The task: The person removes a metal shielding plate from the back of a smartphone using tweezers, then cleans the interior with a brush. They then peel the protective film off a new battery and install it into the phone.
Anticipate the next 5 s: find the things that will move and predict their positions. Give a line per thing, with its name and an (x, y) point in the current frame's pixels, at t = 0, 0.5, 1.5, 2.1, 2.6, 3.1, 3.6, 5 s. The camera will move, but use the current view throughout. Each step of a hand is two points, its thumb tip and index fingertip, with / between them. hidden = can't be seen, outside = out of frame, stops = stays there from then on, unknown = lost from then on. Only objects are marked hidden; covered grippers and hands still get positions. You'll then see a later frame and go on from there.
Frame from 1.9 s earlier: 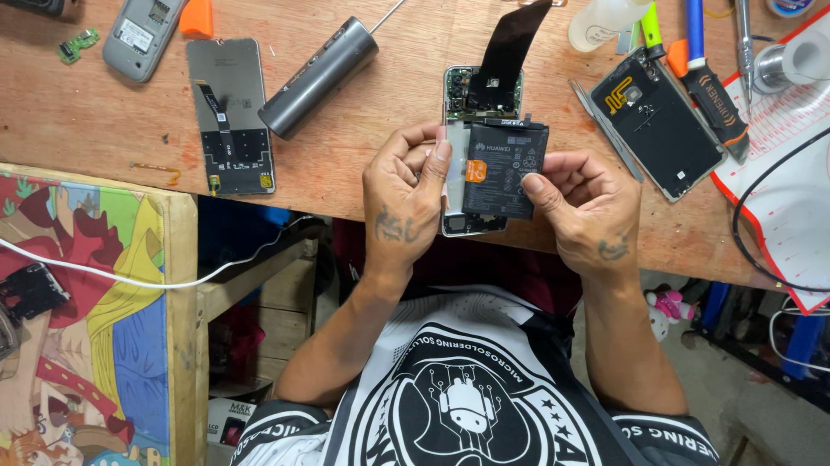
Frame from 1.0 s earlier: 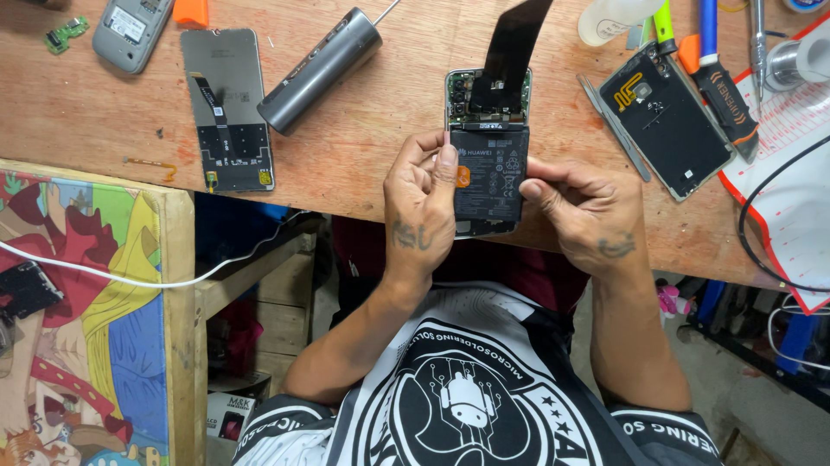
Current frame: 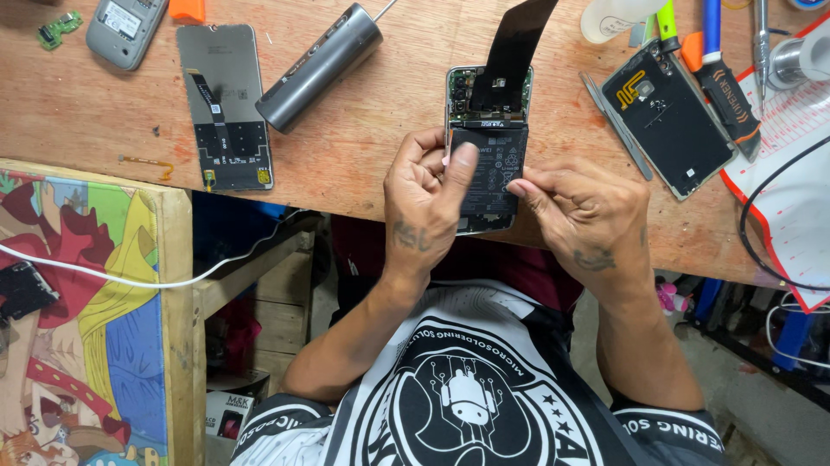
opened smartphone body: (486, 149) (488, 150) (496, 161) (495, 162) (496, 162) (495, 164) (497, 166) (485, 156)
black phone battery with orange tab: (486, 171) (486, 170) (493, 181) (494, 182) (496, 183) (497, 185) (497, 186) hidden
left hand: (466, 148)/(463, 133) (476, 157)/(464, 136) (486, 149)/(477, 140) (483, 141)/(483, 147) (485, 143)/(483, 151) (484, 144)/(482, 156) (485, 145)/(484, 154) (461, 142)/(469, 144)
right hand: (516, 183)/(524, 173) (513, 184)/(524, 176) (508, 158)/(524, 111) (516, 149)/(525, 114) (517, 143)/(526, 114) (515, 139)/(524, 114) (517, 139)/(526, 119) (521, 182)/(512, 176)

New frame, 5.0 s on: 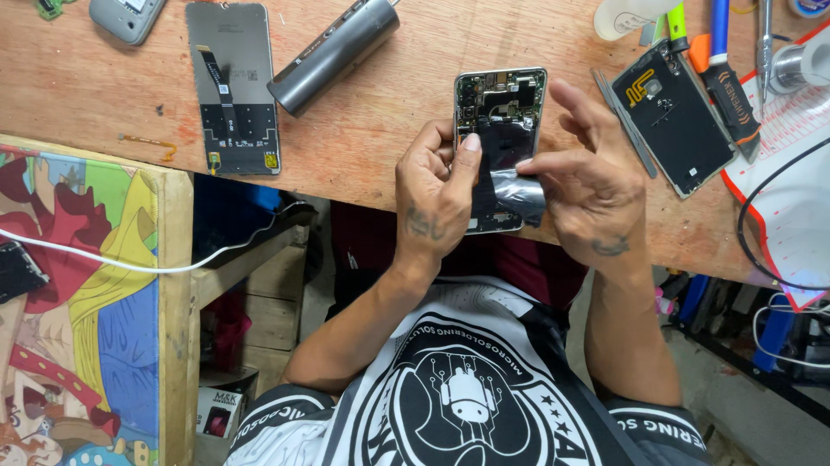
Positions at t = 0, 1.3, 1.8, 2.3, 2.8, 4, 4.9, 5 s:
opened smartphone body: (498, 150) (501, 160) (501, 158) (503, 160) (495, 156) (514, 153) (513, 160) (515, 160)
left hand: (475, 135)/(482, 137) (501, 139)/(489, 140) (500, 138)/(488, 136) (501, 139)/(491, 143) (492, 132)/(483, 137) (489, 154)/(501, 132) (487, 146)/(505, 137) (485, 142)/(508, 134)
right hand: (532, 177)/(525, 171) (539, 154)/(536, 151) (511, 172)/(534, 162) (547, 150)/(537, 144) (515, 173)/(525, 151) (538, 189)/(540, 168) (520, 173)/(535, 154) (523, 171)/(537, 152)

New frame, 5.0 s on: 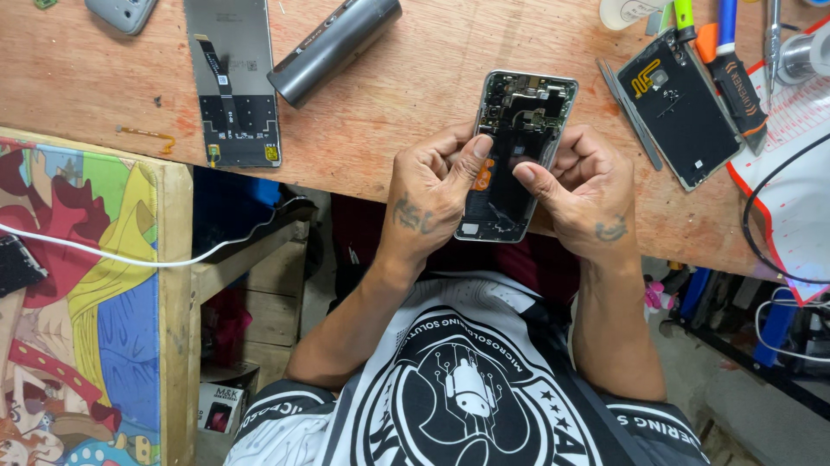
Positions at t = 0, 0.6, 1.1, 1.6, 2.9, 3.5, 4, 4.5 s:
opened smartphone body: (515, 157) (538, 148) (540, 153) (539, 136) (568, 110) (582, 111) (551, 119) (547, 127)
left hand: (484, 138)/(507, 130) (495, 199)/(506, 186) (511, 188)/(502, 199) (507, 174)/(508, 180) (520, 172)/(519, 147) (483, 162)/(475, 133) (502, 178)/(505, 183) (531, 159)/(519, 140)
right hand: (522, 168)/(537, 148) (553, 162)/(558, 138) (547, 167)/(556, 138) (553, 165)/(552, 134) (552, 166)/(566, 122) (559, 170)/(577, 127) (584, 172)/(557, 125) (550, 180)/(547, 130)

